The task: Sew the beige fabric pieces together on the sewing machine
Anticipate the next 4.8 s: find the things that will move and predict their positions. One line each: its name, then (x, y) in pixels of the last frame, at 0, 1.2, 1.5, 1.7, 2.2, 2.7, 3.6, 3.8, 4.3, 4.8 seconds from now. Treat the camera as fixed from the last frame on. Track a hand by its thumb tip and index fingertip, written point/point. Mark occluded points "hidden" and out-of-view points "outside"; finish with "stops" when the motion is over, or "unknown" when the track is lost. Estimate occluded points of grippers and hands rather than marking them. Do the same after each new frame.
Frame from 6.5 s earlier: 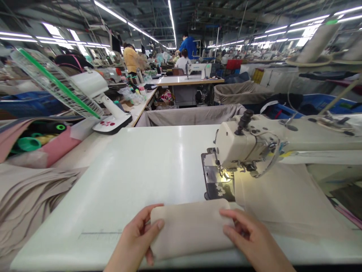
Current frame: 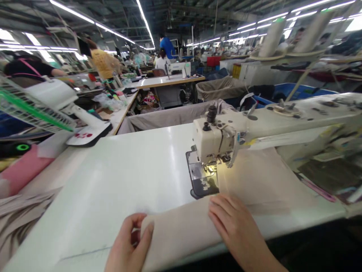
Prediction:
folded beige fabric piece: (182, 233) (184, 236) (184, 235) (184, 236) (182, 211) (191, 182) (188, 197) (188, 222) (188, 235) (186, 214)
left hand: (154, 221)/(145, 221) (145, 237)/(149, 223) (145, 237)/(148, 224) (145, 236)/(148, 221) (159, 201)/(163, 198) (193, 174)/(192, 157) (200, 271)/(205, 221) (187, 266)/(204, 252) (161, 208)/(164, 207) (163, 174)/(160, 190)
right hand: (215, 210)/(208, 212) (211, 220)/(208, 216) (211, 220)/(207, 214) (210, 220)/(207, 215) (210, 217)/(205, 210) (211, 211)/(206, 205) (220, 218)/(212, 216) (222, 224)/(212, 214) (211, 235)/(207, 209) (215, 222)/(211, 207)

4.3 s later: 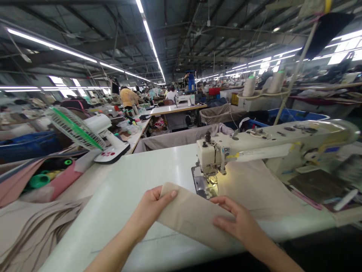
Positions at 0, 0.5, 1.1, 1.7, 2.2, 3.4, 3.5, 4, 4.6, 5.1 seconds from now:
folded beige fabric piece: (195, 216) (193, 208) (198, 198) (201, 179) (202, 177) (201, 173) (200, 172) (198, 167) (197, 167) (189, 170)
left hand: (179, 190)/(179, 197) (178, 175)/(174, 191) (204, 202)/(206, 188) (207, 188)/(209, 176) (206, 185)/(209, 176) (208, 193)/(213, 189) (207, 189)/(212, 186) (205, 183)/(210, 180) (204, 183)/(209, 180) (205, 185)/(208, 183)
right hand: (211, 218)/(209, 205) (215, 214)/(213, 208) (221, 213)/(216, 207) (214, 198)/(211, 196) (214, 197)/(210, 193) (213, 193)/(209, 189) (212, 191)/(208, 186) (213, 198)/(210, 192) stops

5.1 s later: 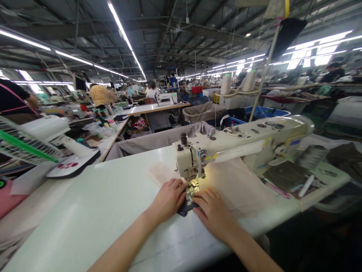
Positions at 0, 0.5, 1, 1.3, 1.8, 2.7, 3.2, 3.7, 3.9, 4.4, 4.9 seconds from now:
folded beige fabric piece: (167, 178) (167, 210) (167, 209) (167, 209) (166, 210) (165, 191) (163, 190) (168, 216) (171, 208) (163, 218) (165, 206)
left hand: (185, 193)/(188, 190) (186, 203)/(192, 201) (186, 203)/(192, 199) (186, 203)/(192, 199) (190, 215)/(197, 209) (184, 192)/(191, 188) (183, 193)/(190, 187) (163, 192)/(164, 191) (154, 199)/(152, 200) (181, 212)/(188, 204) (194, 205)/(195, 194)
right hand: (195, 207)/(192, 203) (195, 211)/(192, 208) (196, 211)/(193, 209) (196, 212)/(192, 210) (197, 213)/(193, 208) (193, 206)/(191, 201) (194, 208)/(190, 201) (205, 201)/(197, 196) (211, 206)/(200, 201) (203, 221)/(194, 222) (203, 213)/(193, 214)

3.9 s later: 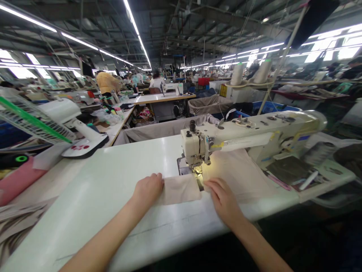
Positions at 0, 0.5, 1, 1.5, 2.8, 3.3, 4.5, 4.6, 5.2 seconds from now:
folded beige fabric piece: (175, 190) (168, 196) (170, 187) (170, 186) (169, 169) (169, 169) (166, 178) (166, 176) (165, 174)
left hand: (160, 180)/(158, 182) (185, 193)/(191, 187) (197, 188)/(198, 179) (194, 188)/(197, 178) (191, 177)/(194, 177) (189, 178)/(194, 175) (189, 184)/(191, 173) (188, 181)/(189, 172) (184, 173)/(187, 171)
right hand: (213, 190)/(203, 185) (205, 202)/(196, 202) (205, 195)/(196, 196) (205, 194)/(197, 196) (199, 182)/(194, 180) (199, 187)/(194, 185) (200, 198)/(193, 196) stops

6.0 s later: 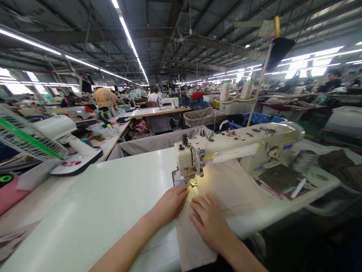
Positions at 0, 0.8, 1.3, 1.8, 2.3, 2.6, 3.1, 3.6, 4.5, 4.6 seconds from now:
folded beige fabric piece: (192, 228) (190, 223) (187, 206) (184, 196) (184, 197) (173, 212) (146, 185) (161, 178) hidden hidden
flat beige fabric panel: (228, 186) (228, 186) (228, 186) (228, 186) (228, 186) (225, 187) (226, 185) (226, 185) (226, 201) (215, 213)
left hand: (185, 198)/(191, 194) (188, 210)/(194, 206) (185, 207)/(193, 201) (183, 199)/(191, 194) (182, 203)/(187, 190) (178, 222)/(184, 203) (142, 194)/(153, 188) (182, 206)/(189, 201) (201, 225)/(213, 218) (189, 236)/(203, 227)
right hand: (192, 213)/(189, 208) (196, 222)/(192, 216) (191, 212)/(188, 205) (189, 206)/(187, 198) (203, 200)/(196, 197) (215, 209)/(212, 200) (214, 206)/(217, 205) (211, 209)/(216, 207) (199, 232)/(203, 236) (198, 254)/(197, 232)

